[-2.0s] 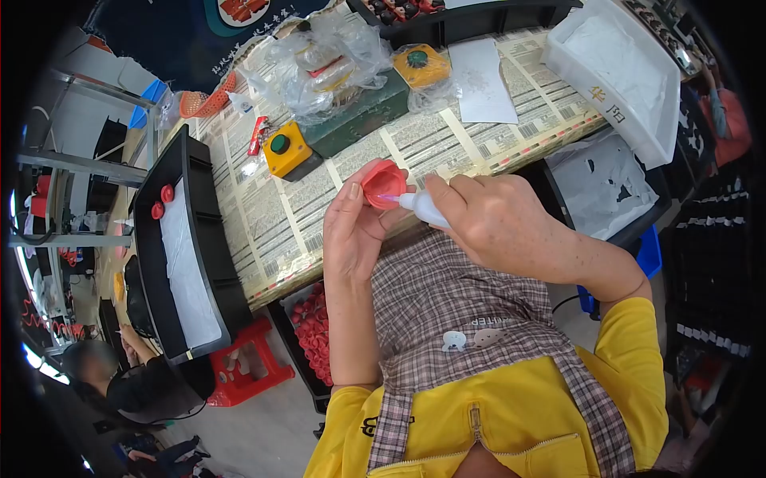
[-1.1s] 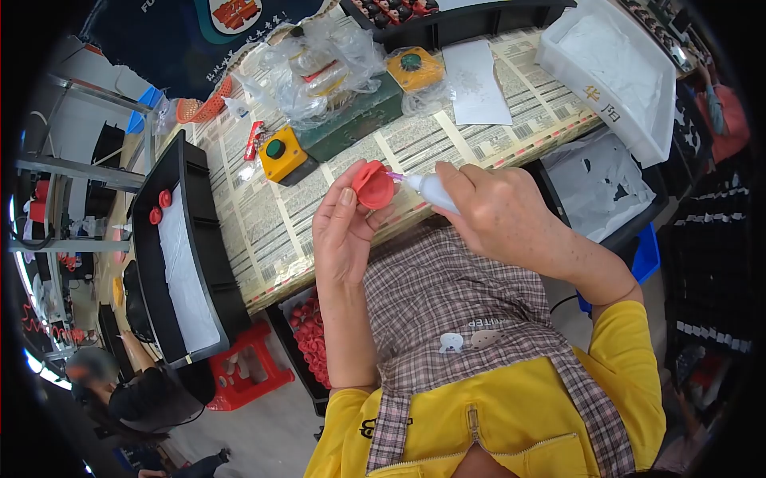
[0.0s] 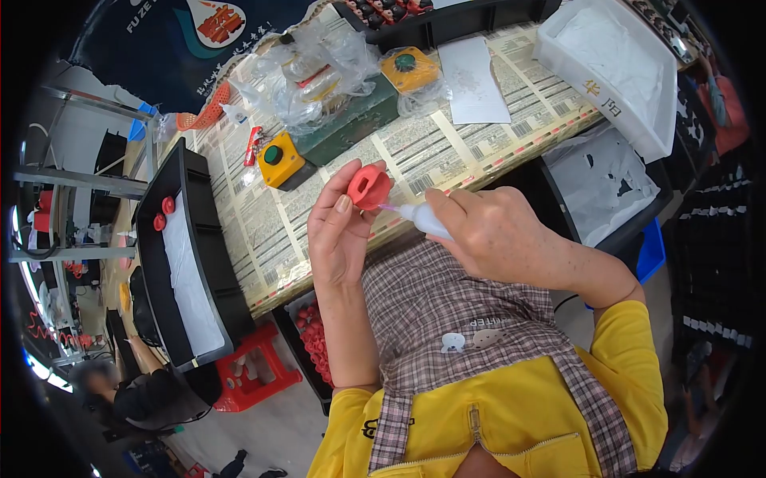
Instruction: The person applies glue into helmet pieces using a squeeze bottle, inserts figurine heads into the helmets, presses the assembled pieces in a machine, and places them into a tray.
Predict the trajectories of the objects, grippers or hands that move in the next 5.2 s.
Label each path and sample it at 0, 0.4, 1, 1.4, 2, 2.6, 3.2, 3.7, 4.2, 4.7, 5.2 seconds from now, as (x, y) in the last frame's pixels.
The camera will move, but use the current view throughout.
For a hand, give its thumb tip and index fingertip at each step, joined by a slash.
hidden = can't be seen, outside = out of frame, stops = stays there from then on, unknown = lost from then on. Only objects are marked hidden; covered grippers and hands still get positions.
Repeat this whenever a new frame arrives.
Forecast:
white squeeze glue bottle: (430, 220) (493, 109) (495, 116) stops
red helmet piece: (369, 188) (375, 181) (372, 179) (365, 180) (371, 178) (367, 176) (377, 172) (411, 171) (428, 173) (431, 173) (440, 173)
black-haired figurine head: hidden hidden hidden hidden hidden (556, 102) (542, 94) (546, 95) (454, 168) (449, 174) (456, 175)
left hand: (344, 196)/(355, 161) (351, 189)/(356, 155) (350, 187)/(356, 160) (342, 187)/(347, 160) (347, 186)/(359, 159) (342, 183)/(357, 157) (352, 181)/(365, 153) (383, 176)/(402, 152) (415, 182)/(413, 149) (426, 188)/(424, 152) (442, 186)/(437, 155)
right hand: (446, 236)/(444, 198) (493, 129)/(509, 115) (610, 63)/(617, 65) (555, 58)/(554, 52) (557, 50)/(556, 52) (551, 84)/(545, 91) (539, 95)/(555, 89) (544, 102)/(545, 82) (461, 192)/(459, 149) (453, 197)/(451, 156) (449, 205)/(457, 149)

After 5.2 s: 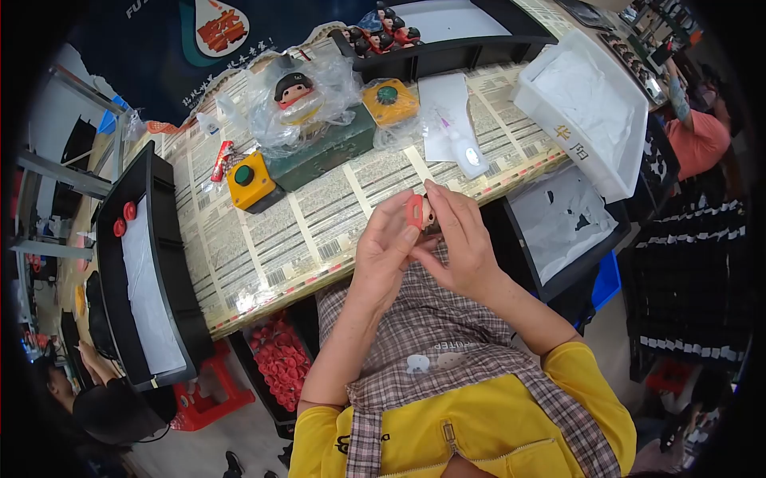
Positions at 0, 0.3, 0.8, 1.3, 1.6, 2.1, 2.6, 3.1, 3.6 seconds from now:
red helmet piece: (414, 213) (399, 229) (250, 182) (264, 103) (273, 103) (288, 102) (300, 101) stops
black-haired figurine head: (430, 215) (411, 236) (250, 164) hidden hidden hidden (294, 96) outside hidden
assembled figurine head in red helmet: (293, 91) (293, 91) (289, 93) (345, 66) (437, 18) (440, 53) hidden hidden hidden
left hand: (416, 226)/(412, 193) (388, 222)/(395, 206) (241, 177)/(236, 147) (263, 99)/(261, 93) (292, 97)/(287, 107) (290, 107)/(277, 121) (288, 103)/(275, 90) (229, 379)/(100, 431) (85, 373)/(71, 378)
right hand: (420, 243)/(435, 191) (403, 245)/(398, 201) (287, 103)/(293, 89) (323, 60)/(332, 47) (429, 6)/(437, 2) (439, 52)/(442, 53) (413, 46)/(406, 36) (404, 113)/(380, 89) (475, 148)/(472, 109)

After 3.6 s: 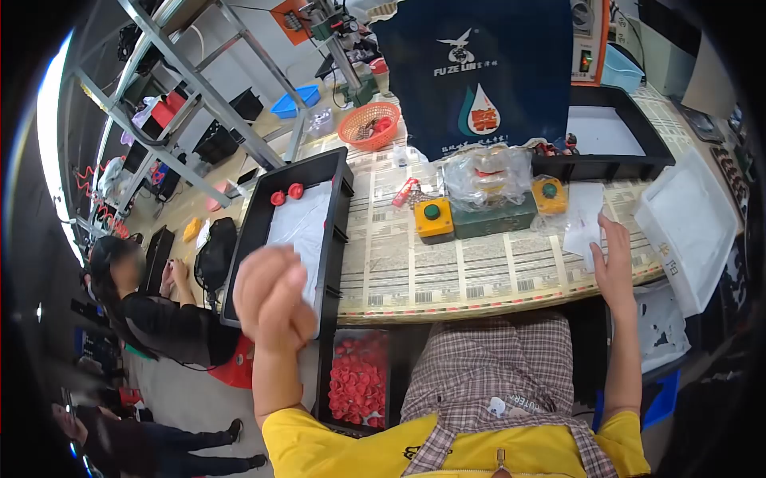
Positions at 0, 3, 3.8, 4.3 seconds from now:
white squeeze glue bottle: (592, 249) (621, 312) (548, 327) (539, 320)
red helmet piece: (296, 191) hidden (514, 292) (511, 292)
left hand: (293, 274)/(299, 268) (547, 306)/(562, 291) (499, 285)/(516, 274) (497, 284)/(513, 273)
right hand: (599, 247)/(603, 218) (622, 343)/(638, 322) (548, 344)/(562, 328) (541, 337)/(554, 322)

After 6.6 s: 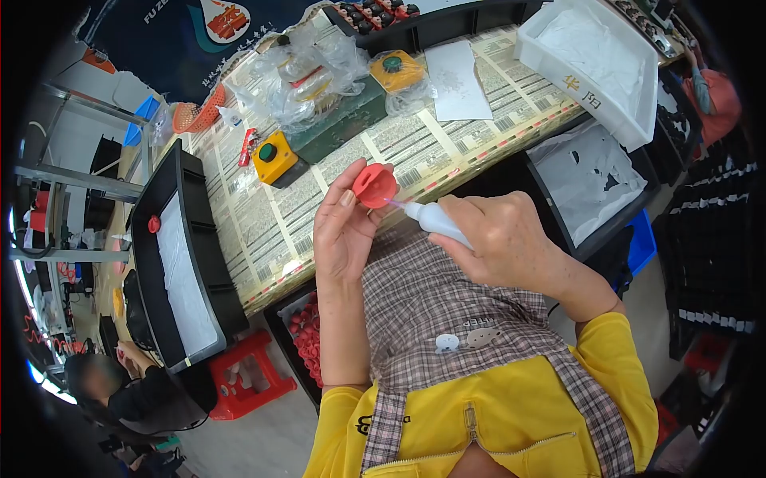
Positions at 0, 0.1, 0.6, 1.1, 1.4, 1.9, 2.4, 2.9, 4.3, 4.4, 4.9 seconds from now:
white squeeze glue bottle: (440, 221) (436, 227) (441, 225) (483, 98) (478, 129) (452, 198) (476, 179) (477, 118) (477, 111) stops
red helmet piece: (375, 185) (375, 187) (376, 187) (374, 172) (372, 156) (385, 156) (386, 158) (377, 164) (365, 166) (369, 160) (415, 155)
black-haired figurine head: hidden hidden hidden hidden hidden hidden hidden hidden (581, 62) (589, 47) (459, 139)
left hand: (347, 192)/(359, 160) (347, 192)/(360, 161) (351, 191)/(364, 161) (352, 173)/(360, 149) (349, 160)/(357, 137) (362, 162)/(371, 134) (361, 165)/(370, 137) (358, 168)/(360, 143) (349, 169)/(350, 145) (352, 166)/(353, 142) (394, 162)/(398, 136)
right hand: (439, 239)/(456, 218) (437, 245)/(453, 224) (444, 242)/(462, 223) (486, 114)/(497, 95) (473, 139)/(486, 115) (455, 212)/(453, 177) (470, 182)/(480, 160) (474, 127)/(494, 91) (582, 73)/(583, 64) (585, 57)/(580, 43) (471, 165)/(451, 115)

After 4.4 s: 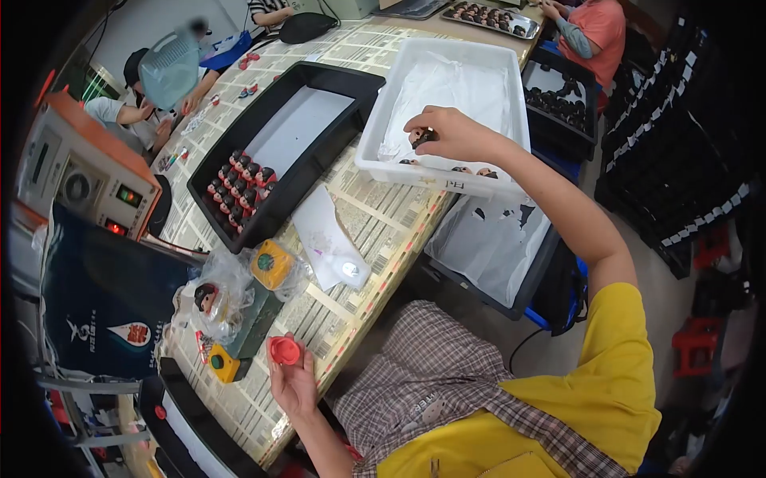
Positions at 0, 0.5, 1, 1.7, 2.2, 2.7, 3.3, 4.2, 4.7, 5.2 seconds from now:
red helmet piece: (213, 300) (213, 300) (213, 300) (213, 300) (213, 300) (213, 300) (212, 306) (210, 251) (212, 214) (279, 165)
black-haired figurine head: (206, 296) (206, 296) (206, 296) (206, 296) (206, 296) (206, 296) (202, 301) (202, 307) (209, 203) (284, 158)
red helmet piece: (285, 350) (306, 350) (301, 360) (298, 359) (312, 364) (281, 381) (195, 343) (187, 328) (208, 306) hidden
black-haired figurine head: (423, 137) (301, 366) (290, 379) (292, 374) (283, 377) (273, 381) (178, 348) hidden hidden hidden
left hand: (274, 364)/(269, 338) (294, 365)/(291, 335) (299, 374)/(292, 343) (302, 372)/(290, 341) (313, 368)/(308, 342) (278, 382)/(260, 351) (194, 345)/(180, 332) (185, 329)/(182, 321) (205, 307)/(207, 312) (210, 316)/(210, 316)
right hand: (421, 154)/(413, 137) (338, 360)/(304, 338) (326, 371)/(295, 352) (325, 367)/(296, 351) (322, 371)/(314, 355) (298, 362)/(270, 327) (200, 311)/(210, 294) (202, 317)/(213, 301) (212, 214)/(206, 186) (279, 159)/(289, 159)

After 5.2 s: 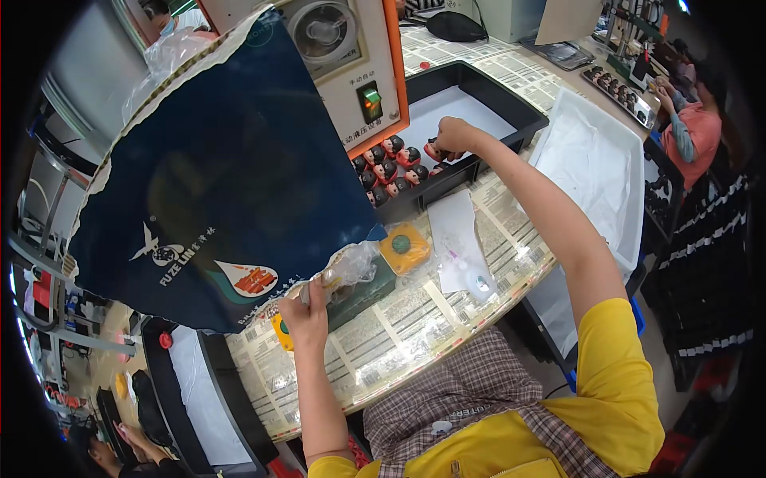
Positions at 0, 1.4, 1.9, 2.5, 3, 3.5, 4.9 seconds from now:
white squeeze glue bottle: (478, 281) (478, 281) (478, 281) (478, 281) (481, 291) (485, 305) (410, 378)
red helmet piece: (165, 339) (165, 339) (166, 341) (158, 334) (281, 390) (409, 337) (369, 355)
left hand: (317, 278)/(313, 277) (297, 396)/(273, 377) (164, 352)/(164, 352) (157, 331)/(160, 339) (270, 411)/(279, 381) (406, 340)/(409, 313) (341, 365)/(363, 345)
right hand: (435, 146)/(443, 151) (411, 265)/(386, 247) (468, 305)/(453, 280) (524, 310)/(532, 288) (473, 290)/(487, 263) (483, 319)/(490, 292) (425, 392)/(420, 372)

